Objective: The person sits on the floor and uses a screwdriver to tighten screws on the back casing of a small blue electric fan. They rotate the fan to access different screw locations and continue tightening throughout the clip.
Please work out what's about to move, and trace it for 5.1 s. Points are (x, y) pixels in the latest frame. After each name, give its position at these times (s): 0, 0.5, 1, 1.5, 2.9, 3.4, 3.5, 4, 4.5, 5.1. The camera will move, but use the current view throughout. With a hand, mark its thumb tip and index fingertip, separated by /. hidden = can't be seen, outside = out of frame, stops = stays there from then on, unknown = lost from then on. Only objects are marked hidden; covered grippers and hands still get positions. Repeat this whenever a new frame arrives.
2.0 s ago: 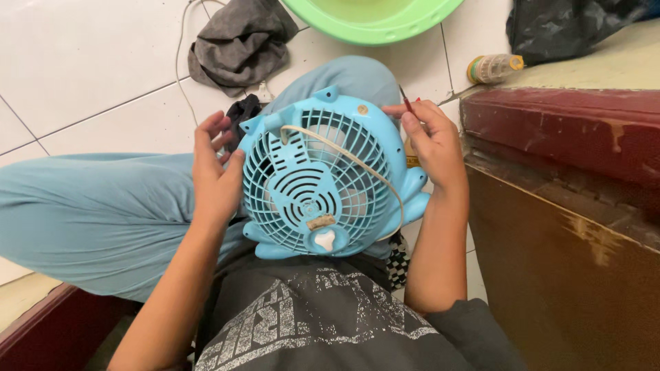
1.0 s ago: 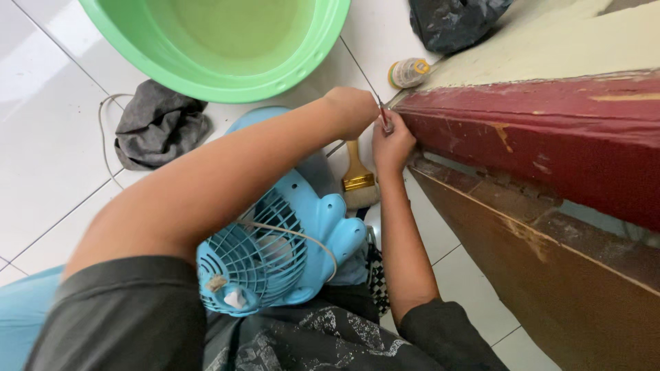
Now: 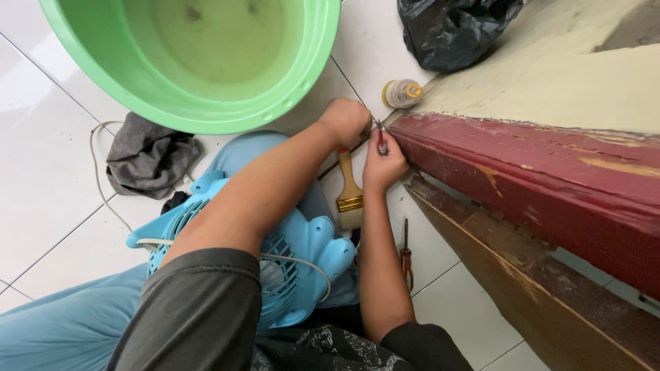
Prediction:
red screwdriver with clear handle: (383, 143) (384, 150) (391, 150) (386, 225) (390, 228) (383, 235) (382, 236) (380, 234) (384, 217) (380, 134)
left hand: (360, 135)/(357, 134) (353, 135)/(351, 133) (350, 141)/(355, 135) (303, 221)/(311, 211) (335, 260)/(331, 259) (345, 260)/(348, 255) (351, 257)/(353, 255) (348, 251)/(331, 251) (340, 269)/(344, 242) (359, 129)/(364, 117)
right hand: (377, 130)/(383, 131) (374, 142)/(378, 142) (371, 142)/(377, 142) (352, 223)/(356, 216) (362, 232)/(362, 222) (362, 248)/(360, 231) (363, 250)/(360, 231) (360, 249)/(356, 236) (362, 228)/(360, 218) (373, 123)/(379, 118)

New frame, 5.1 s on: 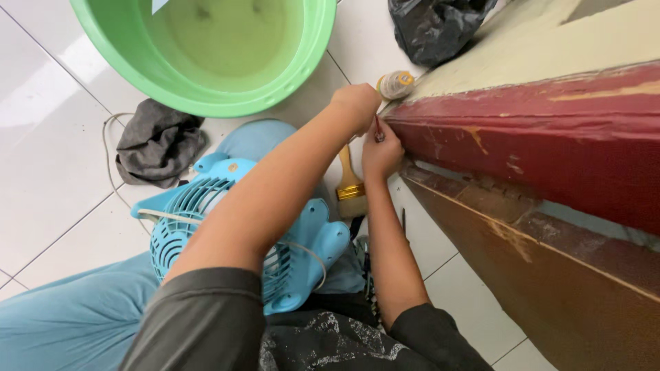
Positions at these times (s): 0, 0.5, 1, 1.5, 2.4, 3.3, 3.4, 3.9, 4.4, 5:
small blue electric fan: (232, 229) (232, 229) (232, 229) (232, 229) (232, 229) (232, 229) (232, 229) (232, 229) (232, 229) (230, 253)
red screwdriver with clear handle: (378, 132) (373, 124) (375, 124) (392, 157) (369, 272) (381, 285) (367, 283) (340, 229) (306, 191) (297, 205)
small metal screw: hidden hidden hidden hidden hidden (292, 307) (288, 311) (284, 250) (285, 205) hidden
left hand: (358, 126)/(363, 115) (356, 125)/(358, 117) (361, 120)/(361, 115) (346, 138)/(347, 133) (285, 309)/(277, 313) (290, 310)/(283, 294) (289, 311)/(273, 286) (267, 265)/(251, 226) (186, 180)/(167, 148) (203, 220)/(197, 167)
right hand: (371, 121)/(378, 117) (369, 115)/(378, 111) (369, 115)/(378, 115) (369, 149)/(375, 145) (352, 258)/(358, 256) (345, 279)/(347, 266) (329, 284)/(331, 267) (307, 238)/(309, 229) (290, 201)/(293, 194) (290, 213)/(286, 200)

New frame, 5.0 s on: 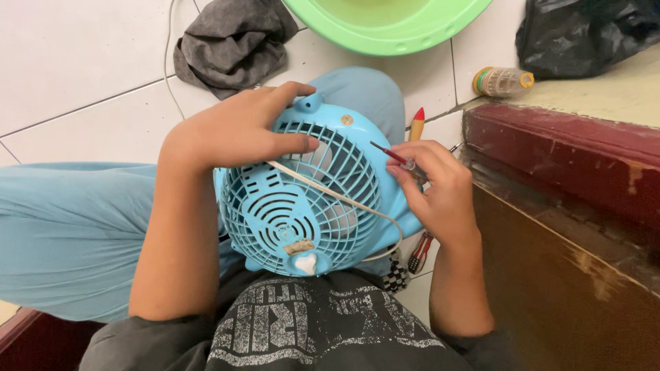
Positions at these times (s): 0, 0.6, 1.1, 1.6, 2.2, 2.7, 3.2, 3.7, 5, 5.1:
small blue electric fan: (309, 191) (329, 192) (349, 189) (364, 181) (354, 182) (346, 193) (344, 194) (336, 195) (335, 202) (335, 202)
red screwdriver with clear handle: (405, 163) (450, 162) (455, 133) (435, 102) (459, 110) (424, 111) (430, 111) (471, 186) (448, 202) (447, 202)
left hand: (313, 149)/(308, 90) (349, 163)/(336, 90) (383, 142)/(367, 84) (408, 118)/(431, 71) (386, 85)/(406, 32) (371, 81)/(384, 25) (378, 89)/(397, 37) (354, 203)/(379, 135) (349, 207)/(361, 147) (349, 207)/(361, 147)
right hand: (392, 169)/(396, 155) (432, 162)/(433, 153) (446, 122)/(456, 115) (439, 100)/(448, 101) (438, 107)/(441, 107) (392, 120)/(396, 105) (397, 121)/(401, 104) (467, 206)/(487, 169) (453, 209)/(470, 207) (450, 208)/(468, 207)

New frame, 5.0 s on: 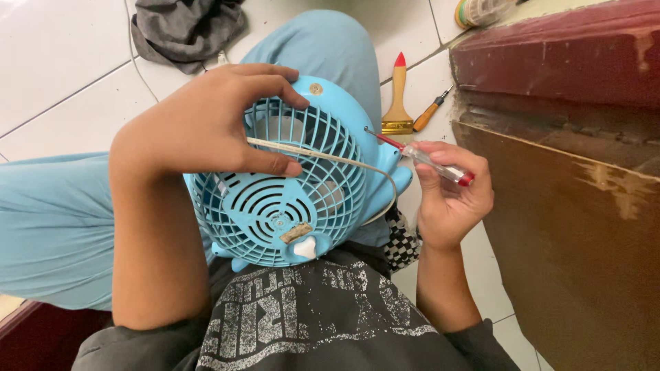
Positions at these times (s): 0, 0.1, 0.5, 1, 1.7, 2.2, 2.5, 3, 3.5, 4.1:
small blue electric fan: (289, 173) (289, 173) (285, 171) (285, 172) (280, 165) (283, 161) (285, 163) (286, 160) stops
red screwdriver with clear handle: (415, 154) (412, 153) (404, 158) (397, 157) (387, 136) (381, 126) (388, 127) (416, 136) (406, 135) (403, 134)
right hand: (421, 161)/(441, 155) (416, 160)/(438, 155) (397, 165)/(420, 159) (391, 165)/(418, 160) (388, 152)/(400, 144) (396, 154)/(400, 145) (393, 143)/(405, 142) (417, 142)/(432, 143) (406, 144)/(421, 142) (400, 144)/(410, 132)

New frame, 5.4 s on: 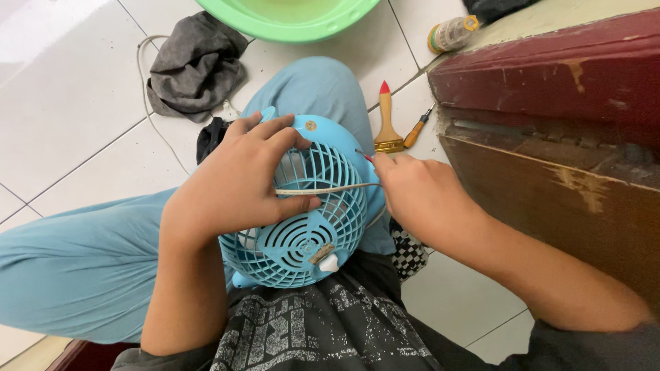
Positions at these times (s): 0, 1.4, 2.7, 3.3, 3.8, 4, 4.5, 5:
small blue electric fan: (297, 201) (299, 199) (295, 203) (295, 206) (306, 206) (309, 168) (314, 143) (299, 147)
red screwdriver with clear handle: (371, 161) (371, 157) (404, 158) (368, 125) (397, 134) (420, 150) (369, 226) (369, 226)
left hand: (313, 208)/(302, 146) (311, 210)/(302, 148) (315, 208)/(294, 101) (311, 208)/(293, 81) (291, 185)/(279, 163) (244, 253)/(240, 242) (253, 261)/(237, 238) (294, 252)/(278, 208)
right hand: (387, 179)/(386, 170) (393, 180)/(381, 157) (405, 159)/(405, 153) (352, 136)/(338, 128) (379, 143)/(371, 148) (406, 153)/(394, 162) (390, 192)/(380, 213) (375, 203)/(361, 212)

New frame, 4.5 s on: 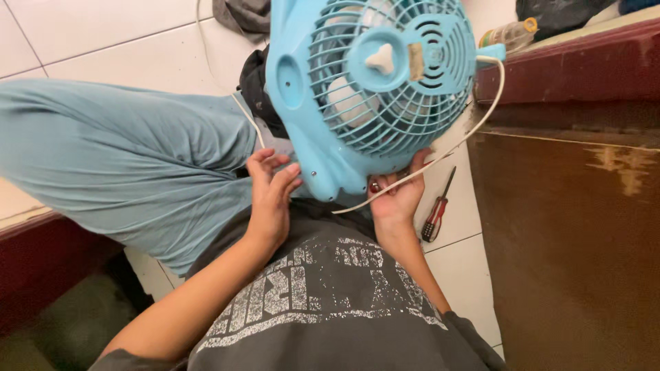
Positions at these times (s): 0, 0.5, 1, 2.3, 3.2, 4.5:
small blue electric fan: (371, 82) (367, 72) (365, 61) (369, 68) (370, 70) (367, 76)
red screwdriver with clear handle: (397, 179) (401, 174) (438, 196) (393, 165) (390, 161) (377, 153)
left hand: (289, 167)/(272, 149) (332, 170)/(321, 131) (316, 148)/(297, 109) (326, 151)/(321, 122) (325, 154)/(322, 126) (324, 157)/(318, 127)
right hand: (427, 149)/(411, 168) (415, 151)/(396, 159) (430, 190)/(440, 171) (411, 178)/(426, 170) (400, 171)/(417, 163) (387, 169)/(384, 154)

